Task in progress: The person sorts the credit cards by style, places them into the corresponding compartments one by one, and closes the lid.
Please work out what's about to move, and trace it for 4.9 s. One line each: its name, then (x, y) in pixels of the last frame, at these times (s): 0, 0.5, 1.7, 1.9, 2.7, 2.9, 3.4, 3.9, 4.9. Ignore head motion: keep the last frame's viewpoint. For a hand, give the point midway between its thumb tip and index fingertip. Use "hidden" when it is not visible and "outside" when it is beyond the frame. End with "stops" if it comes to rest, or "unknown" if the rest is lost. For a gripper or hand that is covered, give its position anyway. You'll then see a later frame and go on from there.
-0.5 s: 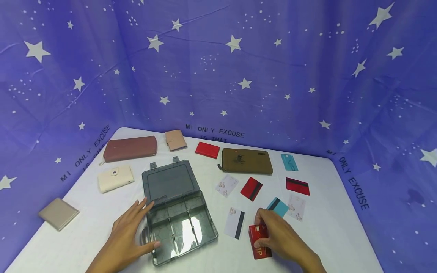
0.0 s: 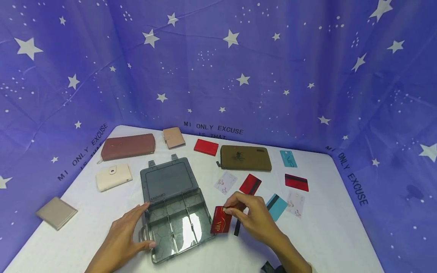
red VIP card: (221, 220) (202, 222) stops
white floral card: (225, 182) (225, 182) (225, 182) (226, 182) (221, 192) (220, 198) (203, 192) (182, 229) (182, 234)
right hand: (234, 210) (208, 211) (235, 180) (237, 183) (233, 190) (232, 191) (219, 183) (192, 217) (240, 180)

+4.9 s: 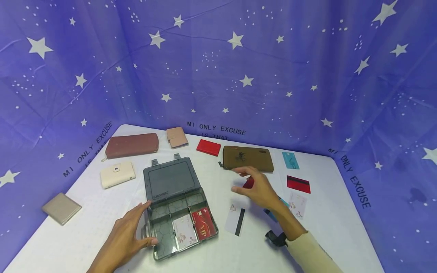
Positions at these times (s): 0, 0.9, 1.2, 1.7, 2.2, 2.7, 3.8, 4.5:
teal VIP card: (290, 160) (291, 159) (288, 161) (284, 159) (272, 149) (228, 176) (163, 236) (163, 236)
right hand: (242, 180) (298, 155) (298, 160) (297, 161) (287, 145) (240, 171) (181, 219) (242, 196)

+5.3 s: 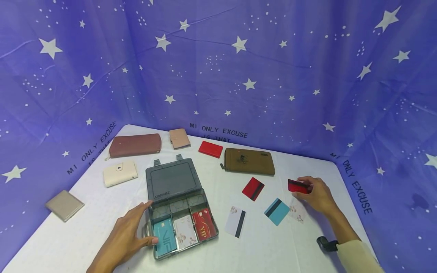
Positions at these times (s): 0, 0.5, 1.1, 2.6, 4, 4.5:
red card with black stripe: (300, 187) (300, 190) (270, 183) (204, 224) stops
red card with black stripe: (253, 189) (253, 189) (253, 189) (253, 189) (245, 195) (222, 205)
right hand: (305, 187) (311, 185) (285, 178) (217, 220) (258, 189) (233, 196)

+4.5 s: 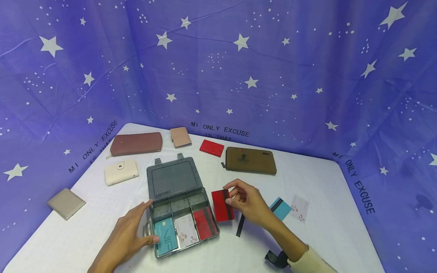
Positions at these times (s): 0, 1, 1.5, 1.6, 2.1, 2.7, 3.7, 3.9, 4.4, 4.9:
red card with black stripe: (223, 205) (204, 223) stops
white card with black stripe: (236, 224) (236, 224) (236, 220) (236, 220) (230, 203) (191, 220) (186, 229) stops
teal card with black stripe: (280, 209) (280, 209) (280, 209) (280, 209) (280, 209) (280, 209) (280, 209) (280, 209) (273, 213) (240, 211)
right hand: (235, 196) (240, 211) (248, 219) (248, 218) (241, 197) (201, 210) (249, 207) (271, 204) (287, 212) (252, 201)

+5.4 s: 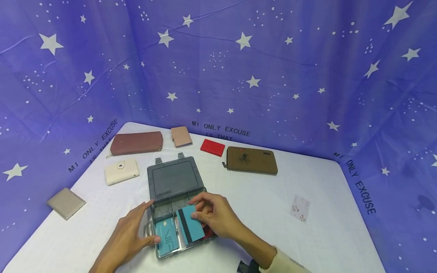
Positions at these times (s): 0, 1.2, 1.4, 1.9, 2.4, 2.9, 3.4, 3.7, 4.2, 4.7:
red card with black stripe: (208, 231) (208, 231) (208, 231) (208, 231) (208, 231) (208, 231) (208, 231) (208, 231) (213, 222) (216, 219)
teal card with black stripe: (190, 224) (167, 236) (167, 236) (167, 236) (167, 236) (167, 236) (167, 236) (167, 236) (170, 230) (174, 225)
white floral card: (300, 208) hidden hidden (299, 209) (268, 208) (211, 217) (187, 230) (187, 230) (190, 225) (194, 221)
right hand: (200, 211) (278, 200) (298, 200) (308, 208) (278, 198) (221, 206) (205, 198) (210, 179) (215, 171) (232, 171)

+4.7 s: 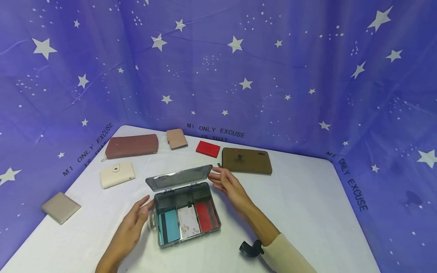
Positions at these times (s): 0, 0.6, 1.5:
gray plastic compartment box with lid: (186, 208) (190, 213) (195, 197)
left hand: (159, 202) (176, 205) (193, 205)
right hand: (226, 171) (217, 218) (217, 205)

